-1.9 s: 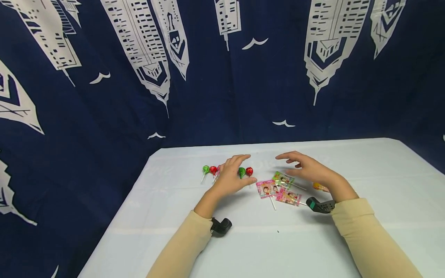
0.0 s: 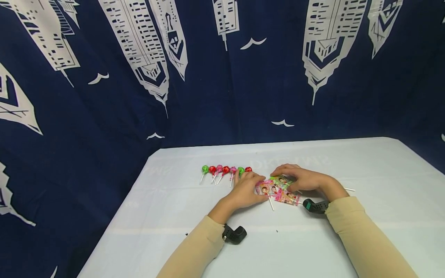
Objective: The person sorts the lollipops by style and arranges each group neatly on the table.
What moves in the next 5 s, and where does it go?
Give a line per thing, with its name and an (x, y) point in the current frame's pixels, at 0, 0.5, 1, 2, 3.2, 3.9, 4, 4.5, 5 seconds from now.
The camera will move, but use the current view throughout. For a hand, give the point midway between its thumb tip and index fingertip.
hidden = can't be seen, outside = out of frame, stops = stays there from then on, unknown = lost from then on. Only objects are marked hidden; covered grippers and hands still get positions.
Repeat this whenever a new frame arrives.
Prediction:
pink flat wrapped lollipop: (265, 189) (265, 188) (266, 188) (266, 184) (230, 183) (208, 190) (206, 190) (201, 194) (199, 195)
left hand: (271, 188) (272, 187) (273, 186) (272, 184) (233, 182) (211, 187) (210, 188) (205, 191) (201, 193)

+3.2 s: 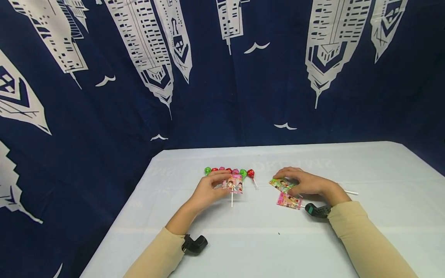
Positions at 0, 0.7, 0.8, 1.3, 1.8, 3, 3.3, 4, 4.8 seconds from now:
pink flat wrapped lollipop: (233, 185) (210, 191) (209, 192) (204, 195) stops
green flat wrapped lollipop: (282, 185) (282, 185) (282, 185) (282, 185) (282, 185) (282, 182) (282, 181) (281, 177) (277, 171)
left hand: (236, 183) (213, 189) (213, 189) (208, 192) (204, 194) stops
right hand: (287, 187) (286, 187) (286, 187) (286, 187) (287, 186) (283, 182) (283, 182) (282, 178) (276, 171)

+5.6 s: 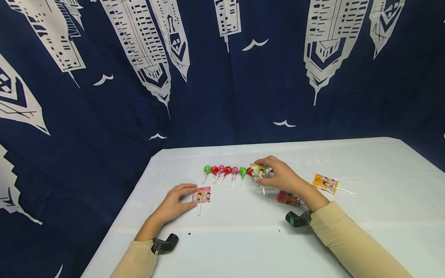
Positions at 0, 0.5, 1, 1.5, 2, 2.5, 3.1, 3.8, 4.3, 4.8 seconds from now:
green flat wrapped lollipop: (261, 172) (249, 181) (232, 191) (221, 196) stops
right hand: (260, 172) (247, 182) (232, 192) (223, 197) (219, 195) (221, 198) (223, 197) (222, 194) (222, 187) (248, 185)

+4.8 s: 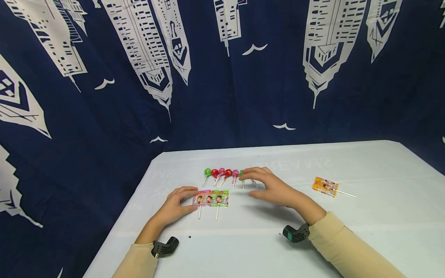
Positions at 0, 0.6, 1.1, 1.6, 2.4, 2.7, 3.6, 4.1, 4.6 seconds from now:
pink flat wrapped lollipop: (290, 201) (290, 201) (290, 201) (290, 201) (287, 204) (286, 206) (281, 204) (278, 200) (275, 200)
right hand: (248, 187) (275, 188) (290, 192) (297, 195) (293, 202) (290, 206) (284, 206) (280, 201) (277, 201)

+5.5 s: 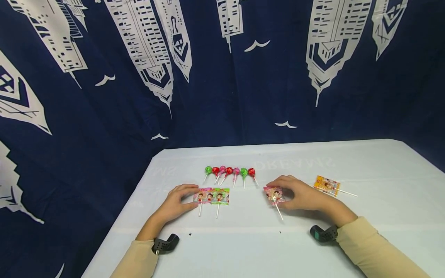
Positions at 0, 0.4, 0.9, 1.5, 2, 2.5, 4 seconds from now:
pink flat wrapped lollipop: (274, 195) (266, 191) (249, 192) (238, 194) (237, 197) stops
right hand: (276, 196) (269, 192) (252, 194) (239, 195) (239, 199) (238, 200) (260, 182)

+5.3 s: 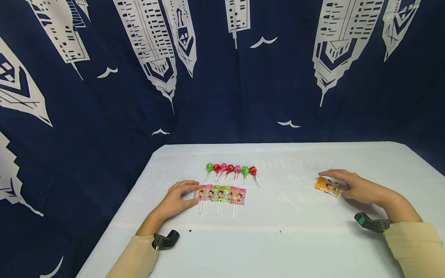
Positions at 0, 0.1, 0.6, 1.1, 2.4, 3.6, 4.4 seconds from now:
orange flat wrapped lollipop: (328, 187) (328, 187) (328, 187) (323, 186) (318, 184) (314, 183) (299, 185)
right hand: (336, 185) (337, 186) (333, 186) (328, 186) (318, 184) (314, 184) (299, 187)

